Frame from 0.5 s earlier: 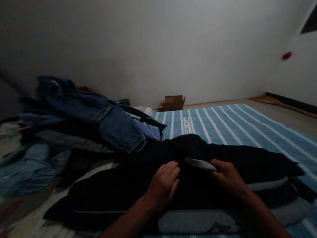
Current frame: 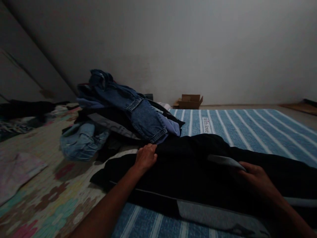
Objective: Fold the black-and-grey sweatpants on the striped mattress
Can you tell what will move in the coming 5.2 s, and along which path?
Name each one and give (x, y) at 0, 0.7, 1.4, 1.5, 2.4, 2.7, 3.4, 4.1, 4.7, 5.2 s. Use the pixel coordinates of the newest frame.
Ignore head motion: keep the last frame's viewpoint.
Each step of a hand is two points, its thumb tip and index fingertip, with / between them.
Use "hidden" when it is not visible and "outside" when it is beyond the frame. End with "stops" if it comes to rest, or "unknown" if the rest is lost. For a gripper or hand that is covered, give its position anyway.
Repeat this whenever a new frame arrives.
left hand: (154, 154)/(157, 149) (116, 158)/(123, 150) (112, 172)/(114, 163) (111, 171)/(115, 163) (153, 170)/(154, 164) (153, 171)/(154, 165) (153, 174)/(155, 165) (155, 172)/(155, 165) (156, 167)/(155, 163) (155, 167)/(155, 164)
right hand: (236, 171)/(234, 174) (236, 185)/(236, 189) (216, 187)/(205, 177) (211, 186)/(202, 181) (188, 198)/(184, 200) (166, 172)/(164, 177) (160, 167)/(161, 169) (179, 191)/(185, 201) unknown

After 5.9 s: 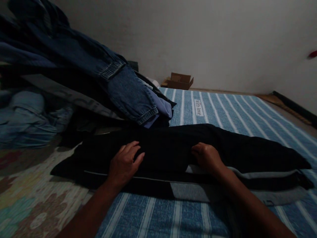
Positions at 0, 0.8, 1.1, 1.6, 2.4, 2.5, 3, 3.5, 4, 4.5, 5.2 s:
right hand: (195, 151)/(193, 154) (228, 179)/(232, 187) (212, 162)/(211, 168) (197, 151)/(194, 152) (199, 149)/(197, 150) (200, 147)/(199, 150) (238, 211)/(245, 216) outside outside (239, 191)/(235, 193) (213, 171)/(209, 170)

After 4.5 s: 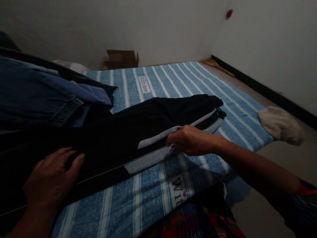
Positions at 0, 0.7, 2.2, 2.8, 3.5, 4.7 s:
left hand: (81, 155)/(76, 153) (78, 158)/(76, 156) (76, 161)/(77, 158) (76, 160)/(77, 157) (116, 137)/(116, 132) unknown
right hand: (174, 147)/(172, 150) (161, 141)/(160, 142) (159, 123)/(159, 127) (160, 122)/(159, 126) (157, 124)/(158, 126) (158, 125)/(157, 129)

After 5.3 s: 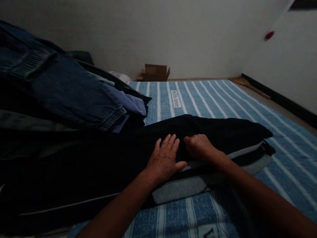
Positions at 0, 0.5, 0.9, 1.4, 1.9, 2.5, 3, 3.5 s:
right hand: (188, 144)/(187, 145) (198, 140)/(198, 143) (242, 217)/(250, 220) outside (238, 237)/outside (181, 161)/(177, 165) (178, 164)/(177, 165) (175, 163)/(173, 160)

